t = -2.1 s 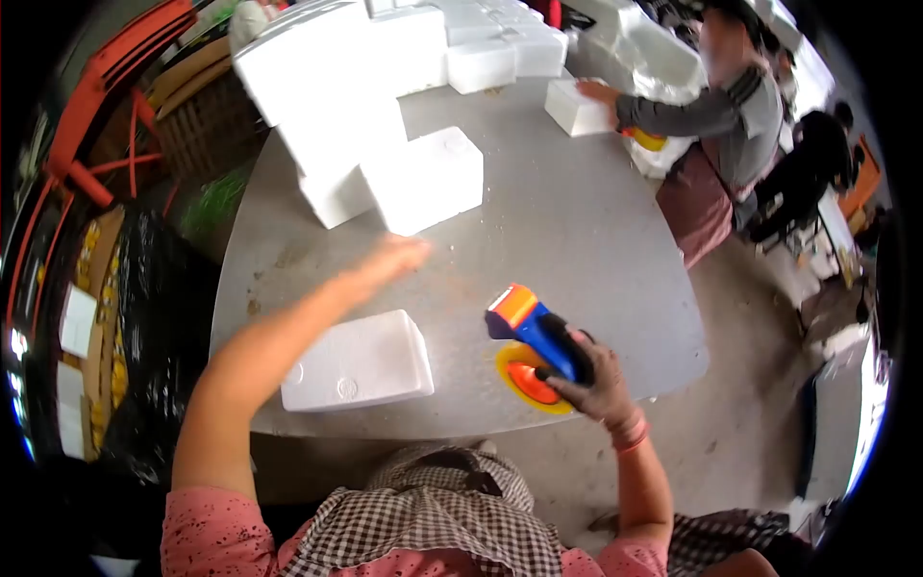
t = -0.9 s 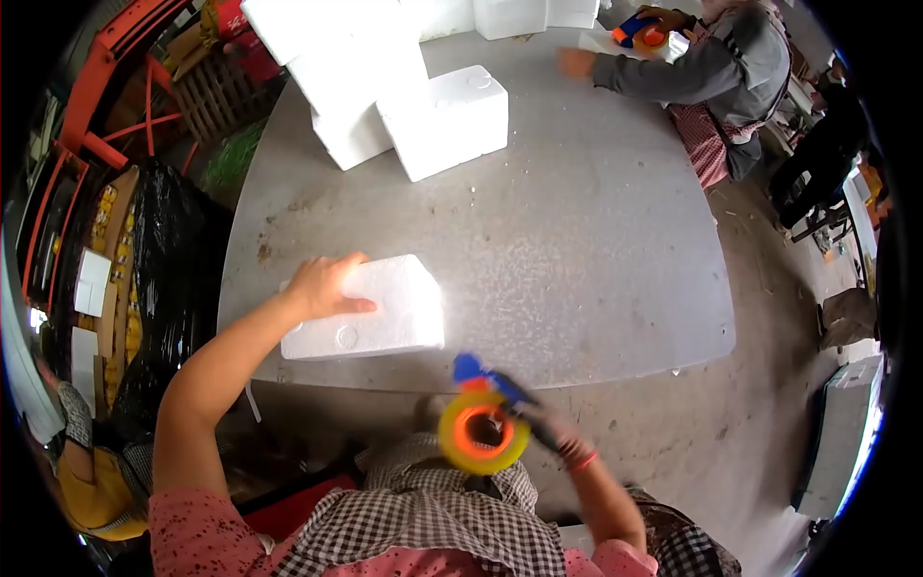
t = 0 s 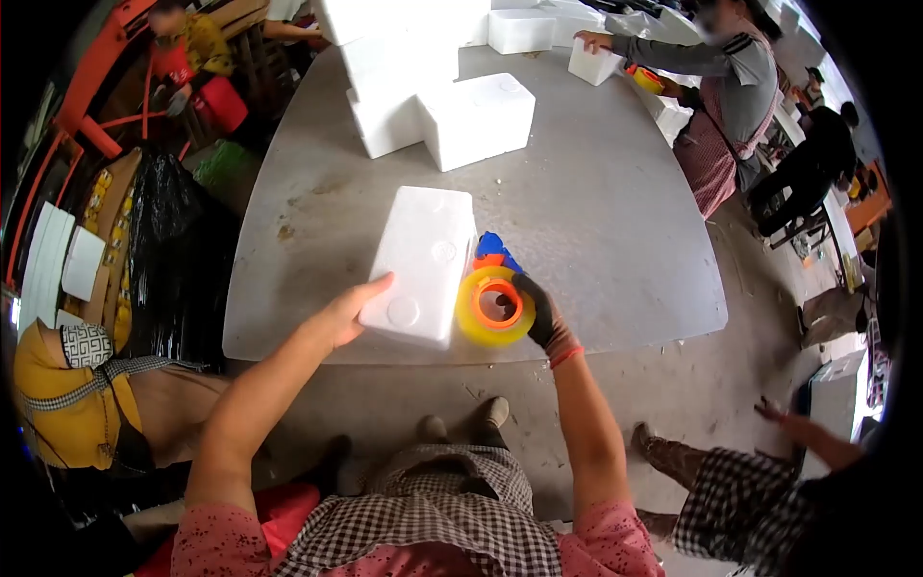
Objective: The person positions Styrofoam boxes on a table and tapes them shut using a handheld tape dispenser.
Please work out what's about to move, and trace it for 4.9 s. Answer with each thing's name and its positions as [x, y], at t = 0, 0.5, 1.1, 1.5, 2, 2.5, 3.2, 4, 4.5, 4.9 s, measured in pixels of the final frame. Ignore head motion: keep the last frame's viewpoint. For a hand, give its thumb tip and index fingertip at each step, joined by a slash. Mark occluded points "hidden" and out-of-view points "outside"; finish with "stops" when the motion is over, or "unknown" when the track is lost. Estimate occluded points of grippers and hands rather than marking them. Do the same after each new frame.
blue and orange tape dispenser with yellow tape roll: [495, 293] [476, 411] [422, 434] [538, 357] [500, 409] [601, 375] [614, 279] [487, 383] [540, 293] [436, 405]
white Styrofoam box: [421, 265] [441, 286] [447, 289] [477, 274] [495, 278] [495, 273] [503, 266] [494, 262] [487, 254] [492, 263]
left hand: [393, 274]/[412, 284] [399, 279]/[412, 287] [409, 285]/[427, 288] [523, 342]/[528, 334] [502, 254]/[490, 207] [496, 251]/[480, 206] [560, 268]/[555, 242] [547, 239]/[538, 207] [477, 304]/[485, 248] [484, 314]/[490, 254]
right hand: [513, 278]/[496, 273] [506, 417]/[496, 395] [443, 433]/[437, 409] [565, 357]/[550, 344] [600, 323]/[580, 308] [620, 361]/[601, 336] [642, 270]/[621, 261] [518, 388]/[519, 360] [570, 283]/[547, 279] [463, 400]/[460, 372]

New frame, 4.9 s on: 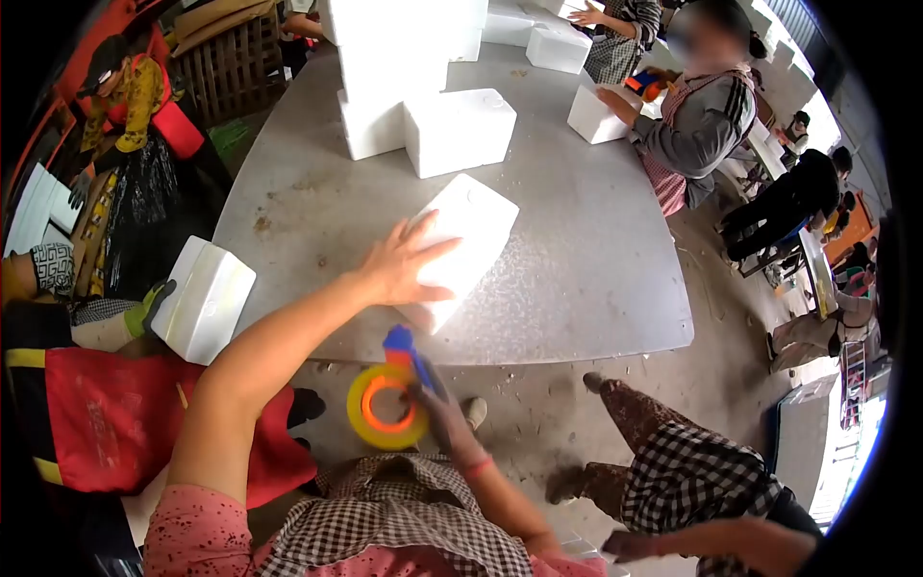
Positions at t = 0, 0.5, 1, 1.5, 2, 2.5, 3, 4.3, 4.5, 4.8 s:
blue and orange tape dispenser with yellow tape roll: [392, 394] [439, 392] [583, 254] [579, 231] [533, 214] [541, 273] [526, 241] [456, 413] [555, 353] [560, 325]
white Styrofoam box: [456, 251] [446, 239] [440, 257] [431, 261] [431, 261] [434, 264] [436, 224] [441, 232] stops
left hand: [445, 300]/[454, 243] [460, 298]/[456, 228] [467, 267]/[472, 236] [505, 193]/[537, 208] [387, 193]/[386, 206] [375, 245]/[387, 262] [416, 178]/[407, 144] [477, 291]/[454, 239] [467, 283]/[447, 239] [470, 223]/[445, 189]
right hand: [420, 388]/[418, 363] [451, 393]/[437, 347] [615, 289]/[602, 221] [602, 269]/[592, 203] [557, 257]/[553, 190] [548, 309]/[543, 266] [546, 213]/[538, 196] [554, 335]/[534, 324] [594, 354]/[570, 340] [602, 323]/[574, 315]

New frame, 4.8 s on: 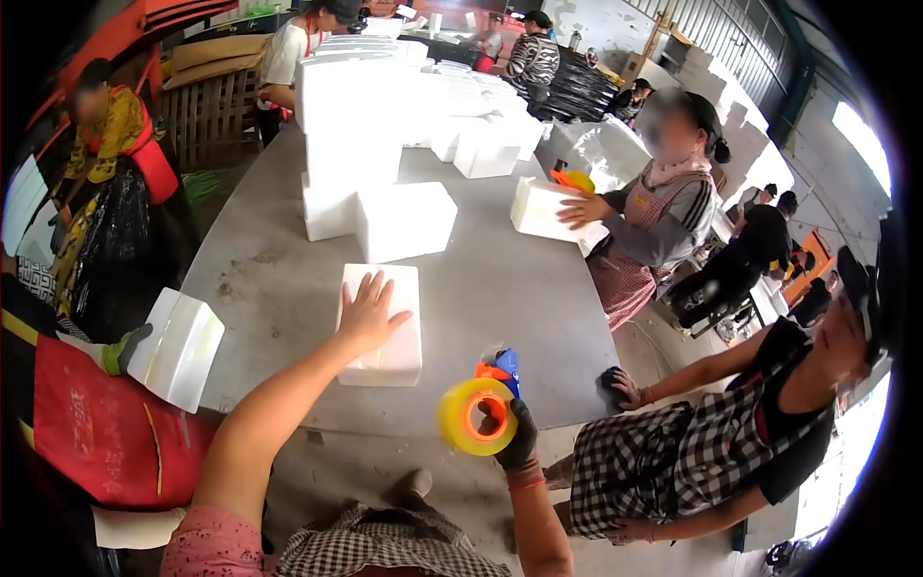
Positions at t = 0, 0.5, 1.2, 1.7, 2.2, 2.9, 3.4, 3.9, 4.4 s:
blue and orange tape dispenser with yellow tape roll: [482, 405] [473, 278] [475, 380] [408, 422] [410, 455] [325, 448] [400, 329] [552, 285] [539, 193]
white Styrofoam box: [379, 325] [396, 305] [403, 302] [373, 330] [344, 363] [328, 371] [323, 372] [525, 362] [527, 328]
left hand: [407, 316]/[388, 284] [412, 277]/[409, 264] [420, 283]/[418, 261] [371, 301]/[350, 272] [343, 355]/[337, 315] [331, 335]/[313, 297] [274, 361]/[292, 364] [515, 401]/[513, 386] [383, 247]/[371, 249]
right hand: [519, 403]/[495, 396] [498, 267]/[481, 261] [492, 363]/[476, 354] [430, 412]/[427, 397] [428, 444]/[419, 426] [321, 456]/[309, 421] [426, 335]/[415, 311] [569, 284]/[577, 261] [543, 203]/[516, 190]

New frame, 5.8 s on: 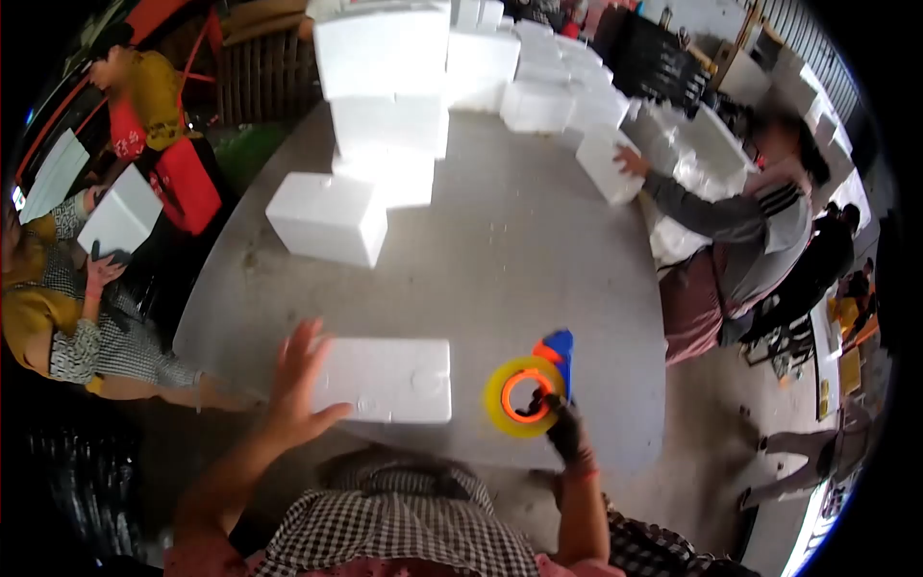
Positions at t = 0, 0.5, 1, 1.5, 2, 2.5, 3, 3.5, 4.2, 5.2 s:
blue and orange tape dispenser with yellow tape roll: [529, 387] [493, 340] [494, 435] [422, 486] [459, 535] outside outside outside outside [556, 469]
white Styrofoam box: [382, 379] [389, 358] [386, 372] [401, 400] [390, 485] [382, 510] outside [432, 557] [424, 527] [396, 423]
left hand: [349, 407]/[326, 339] [389, 404]/[408, 366] [380, 418]/[405, 384] [353, 387]/[342, 338] [367, 554]/[391, 506] [346, 536]/[347, 478] outside outside/[454, 532] [398, 571]/[418, 516] [351, 453]/[410, 424]
right hand: [553, 401]/[541, 384] [509, 329]/[490, 324] [510, 422]/[498, 399] [452, 497]/[454, 472] [490, 543]/[474, 523] outside/[384, 569] outside/[532, 560] outside outside [575, 518]/[612, 434]

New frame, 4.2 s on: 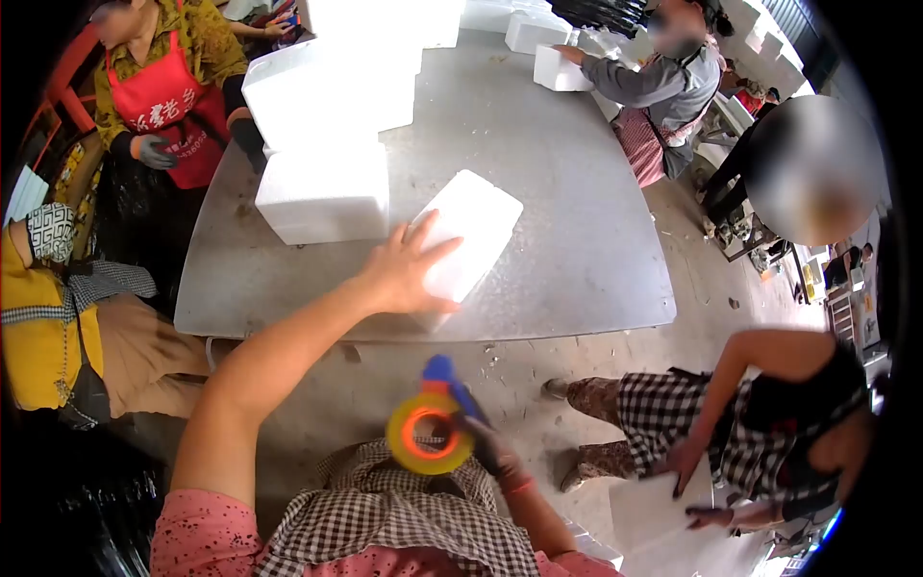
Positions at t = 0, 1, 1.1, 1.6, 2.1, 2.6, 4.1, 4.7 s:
blue and orange tape dispenser with yellow tape roll: [433, 420] [536, 161] [531, 153] [493, 147] [505, 218] [501, 222] [488, 289] [444, 342]
white Styrofoam box: [461, 245] [424, 175] [426, 170] [408, 179] [412, 206] [412, 212] [435, 198] [439, 198]
left hand: [450, 311]/[454, 241] [393, 215]/[433, 179] [392, 209]/[432, 170] [403, 135]/[404, 157] [345, 206]/[360, 219] [403, 199]/[394, 167] [477, 205]/[467, 167] [465, 195]/[450, 160]
right hand: [465, 413]/[460, 383] [563, 184]/[563, 138] [559, 179]/[554, 126] [521, 178]/[505, 124] [523, 231]/[510, 195] [512, 199]/[495, 198] [514, 286]/[497, 284] [476, 335]/[475, 313]

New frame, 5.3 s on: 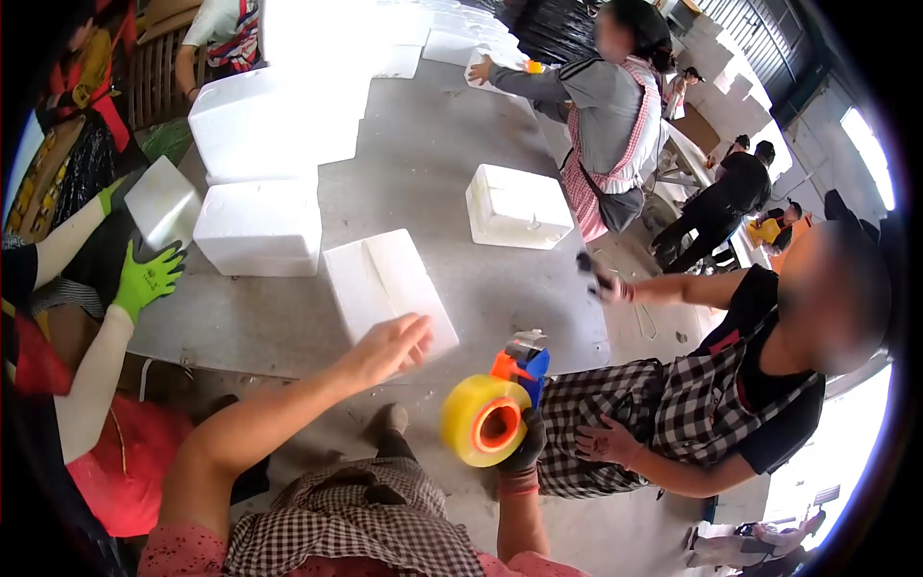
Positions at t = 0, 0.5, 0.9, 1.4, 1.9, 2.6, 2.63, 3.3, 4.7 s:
blue and orange tape dispenser with yellow tape roll: [493, 407] [520, 360] [427, 405] [359, 436] [472, 425] [479, 229] [487, 225] [446, 207] [375, 213]
white Styrofoam box: [260, 226] [260, 226] [260, 226] [260, 226] [260, 226] [260, 226] [260, 226] [260, 226] [301, 264]
left hand: [429, 325]/[428, 338] [409, 348]/[411, 320] [420, 341]/[430, 301] [415, 341]/[429, 308] [421, 341]/[431, 301] [383, 314]/[398, 291] [391, 335]/[407, 317] [301, 289]/[300, 281] [246, 235]/[263, 244]
right hand: [534, 411]/[511, 394] [550, 368]/[531, 347] [459, 400]/[438, 394] [367, 434]/[374, 403] [499, 428]/[475, 404] [498, 237]/[471, 218] [497, 231]/[468, 213] [466, 214]/[442, 201] [394, 217]/[385, 204]

